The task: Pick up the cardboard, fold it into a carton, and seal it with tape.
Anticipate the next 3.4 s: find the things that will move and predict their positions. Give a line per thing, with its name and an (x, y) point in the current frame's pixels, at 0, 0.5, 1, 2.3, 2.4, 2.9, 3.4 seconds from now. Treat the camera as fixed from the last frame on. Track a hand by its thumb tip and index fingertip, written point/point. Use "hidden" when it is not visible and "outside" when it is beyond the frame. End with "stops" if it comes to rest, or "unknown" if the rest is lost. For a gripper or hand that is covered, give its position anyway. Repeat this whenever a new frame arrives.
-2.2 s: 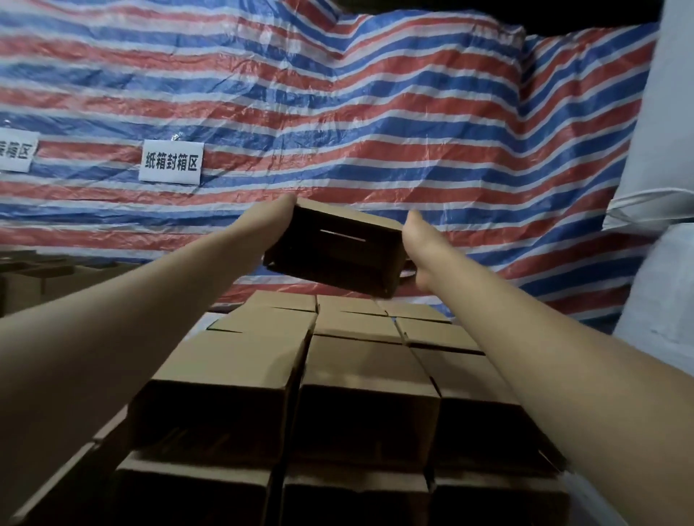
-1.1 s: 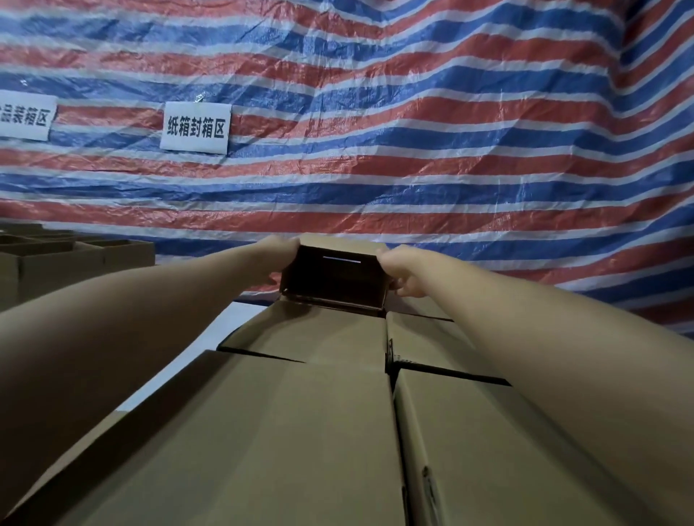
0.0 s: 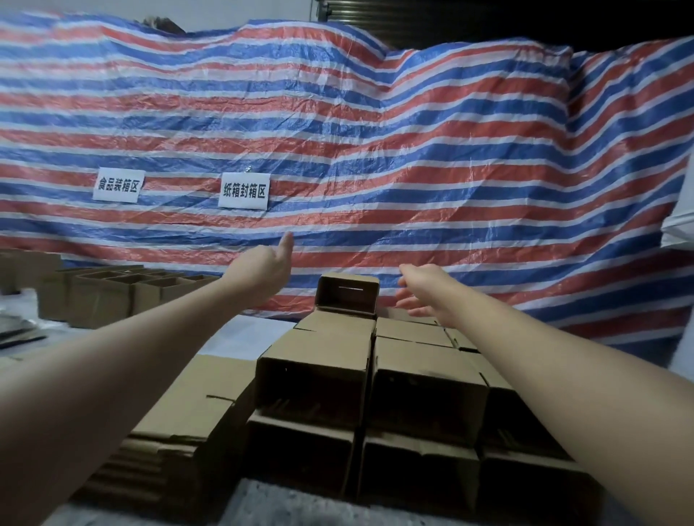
brown cardboard carton: (195, 396) (195, 396) (163, 389) (445, 259) (456, 281) (445, 445) (440, 510)
left hand: (293, 235)/(275, 279) (244, 405)/(228, 388) (227, 429)/(207, 423) (423, 161)/(426, 195) (423, 165)/(429, 201) (401, 340)/(405, 363) (404, 416)/(406, 437)
right hand: (403, 266)/(401, 281) (403, 314)/(391, 332) (354, 365)/(343, 382) (641, 128)/(597, 170) (658, 147)/(618, 192) (617, 373)/(604, 396) (566, 435)/(557, 448)

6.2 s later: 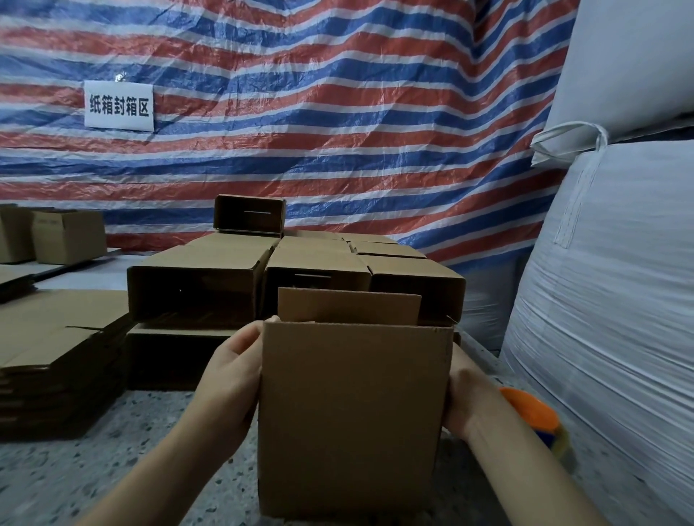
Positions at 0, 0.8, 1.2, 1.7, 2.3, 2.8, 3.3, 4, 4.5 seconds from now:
brown cardboard carton: (352, 403) (350, 407) (349, 408) (349, 418) (351, 428) (350, 427) (350, 427) (352, 422) (354, 414)
orange and blue tape dispenser: (531, 419) (531, 419) (531, 419) (531, 419) (531, 419) (493, 425) (481, 406) (409, 268) (385, 281)
left hand: (285, 327)/(304, 338) (298, 332)/(295, 347) (304, 338)/(275, 276) (288, 342)/(309, 330) (390, 357)/(390, 327) (385, 353)/(389, 328) (385, 354)/(388, 327) (374, 330)/(380, 324) (284, 240)/(318, 269)
right hand: (418, 355)/(407, 364) (410, 339)/(403, 341) (404, 351)/(409, 293) (412, 347)/(410, 354) (408, 346)/(407, 353) (455, 387)/(493, 405) (457, 403)/(488, 412) (400, 204)/(398, 250) (363, 231)/(379, 268)

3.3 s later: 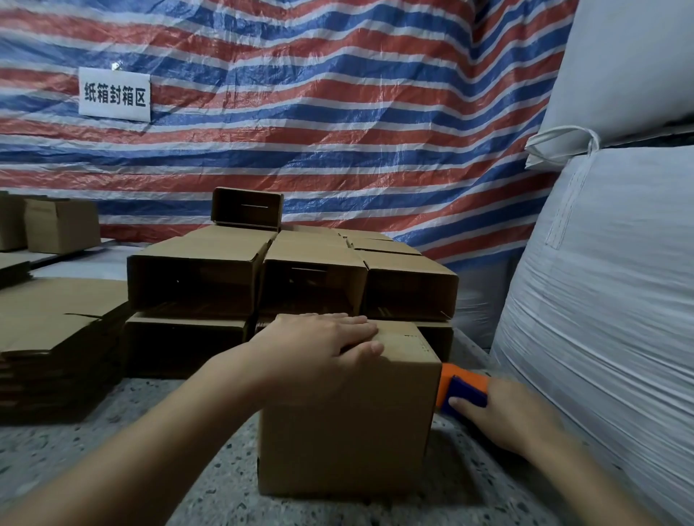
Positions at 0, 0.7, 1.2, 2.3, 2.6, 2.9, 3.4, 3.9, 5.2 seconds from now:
brown cardboard carton: (347, 412) (350, 408) (351, 400) (351, 400) (351, 400) (351, 400) (351, 400) (352, 405) (351, 397)
orange and blue tape dispenser: (472, 396) (421, 263) (404, 277) (411, 283) (413, 285) (403, 287) (401, 288) (400, 291) (476, 297)
left hand: (383, 342)/(385, 319) (372, 320)/(377, 315) (286, 232)/(319, 261) unknown
right hand: (448, 395)/(478, 404) (400, 199)/(397, 244) (364, 225)/(378, 262) unknown

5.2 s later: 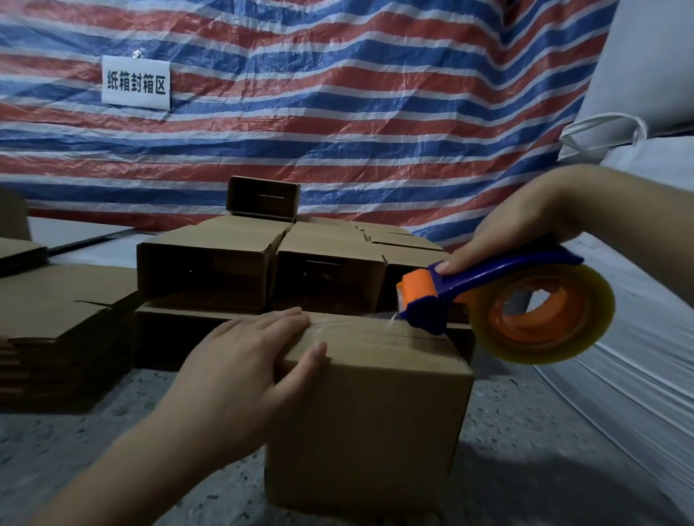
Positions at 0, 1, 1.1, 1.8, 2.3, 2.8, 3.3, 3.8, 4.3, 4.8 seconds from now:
brown cardboard carton: (367, 410) (392, 369) (393, 370) (360, 383) (372, 384) (375, 389) (365, 392) (352, 396) (369, 402) (370, 402)
orange and blue tape dispenser: (515, 299) (539, 318) (540, 318) (599, 309) (559, 400) (499, 400) (534, 409) stops
left hand: (330, 343)/(327, 300) (417, 371)/(393, 299) (433, 378)/(389, 290) (490, 384)/(452, 298) (497, 382)/(470, 308) (502, 382)/(468, 314) (491, 378)/(465, 313) (488, 377)/(449, 304) (473, 333)/(451, 283) (293, 305)/(289, 280)
right hand: (438, 283)/(469, 290) (479, 297)/(516, 329) (472, 299)/(513, 331) (519, 291)/(565, 323) (498, 394)/(540, 381) (452, 404)/(497, 412) (456, 324)/(450, 368) (441, 341)/(413, 363) (475, 343)/(427, 324) (460, 372)/(450, 326)

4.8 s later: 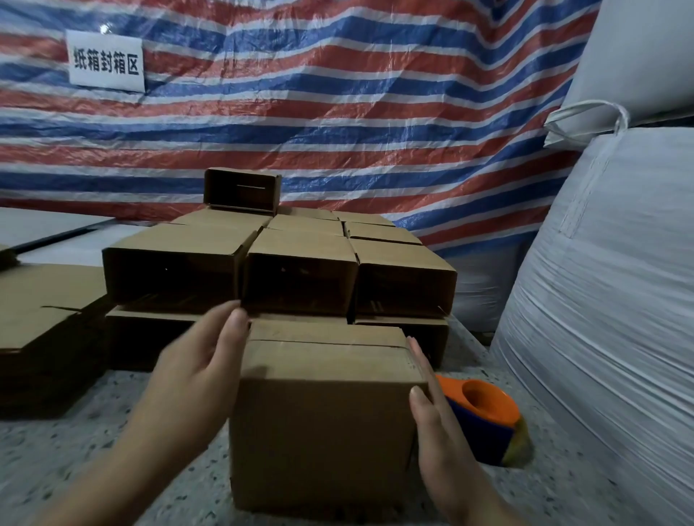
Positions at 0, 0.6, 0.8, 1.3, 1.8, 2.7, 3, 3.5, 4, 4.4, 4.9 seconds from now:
brown cardboard carton: (325, 412) (308, 430) (308, 431) (313, 270) (339, 144) (315, 182) (310, 191) (296, 192) stops
brown cardboard carton: (43, 304) (43, 304) (43, 304) (43, 304) (43, 304) (43, 304) (43, 304) (43, 304) (43, 304) (43, 304) outside
left hand: (243, 326)/(250, 291) (262, 350)/(258, 379) (228, 340)/(236, 361) (218, 216)/(230, 210) (314, 126)/(304, 105) (285, 166)/(297, 157) (281, 184)/(283, 173) (285, 163)/(279, 145) (237, 116)/(205, 144) (88, 209)/(92, 220) (77, 346)/(66, 314)
right hand: (411, 383)/(411, 333) (370, 341)/(386, 371) (396, 335)/(388, 372) (410, 243)/(391, 255) (380, 124)/(374, 138) (342, 182)/(337, 183) (332, 179)/(339, 191) (348, 162)/(358, 172) (339, 128)/(328, 143) (260, 135)/(246, 164) (201, 208)/(191, 232)

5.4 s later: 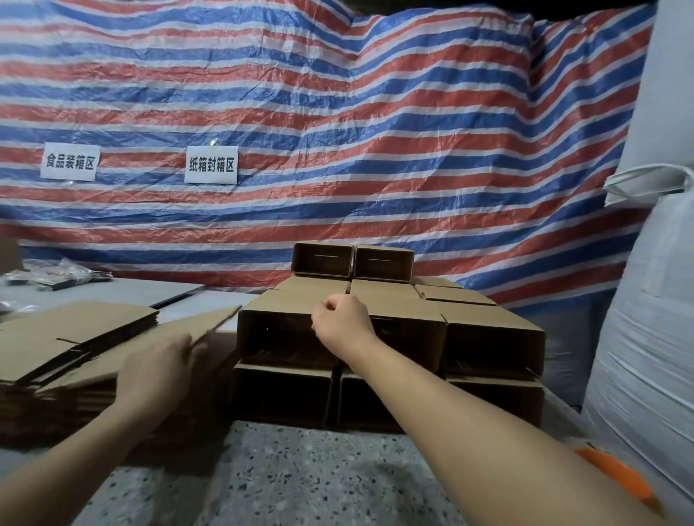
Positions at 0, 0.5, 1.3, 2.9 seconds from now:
brown cardboard carton: (146, 347) (276, 183) (422, 326) (427, 443)
left hand: (201, 340)/(191, 349) (252, 180)/(256, 171) (361, 233)/(362, 246) (352, 330)/(387, 346)
right hand: (315, 304)/(309, 317) (376, 186)/(363, 215) (516, 217)/(511, 245) (506, 342)/(469, 369)

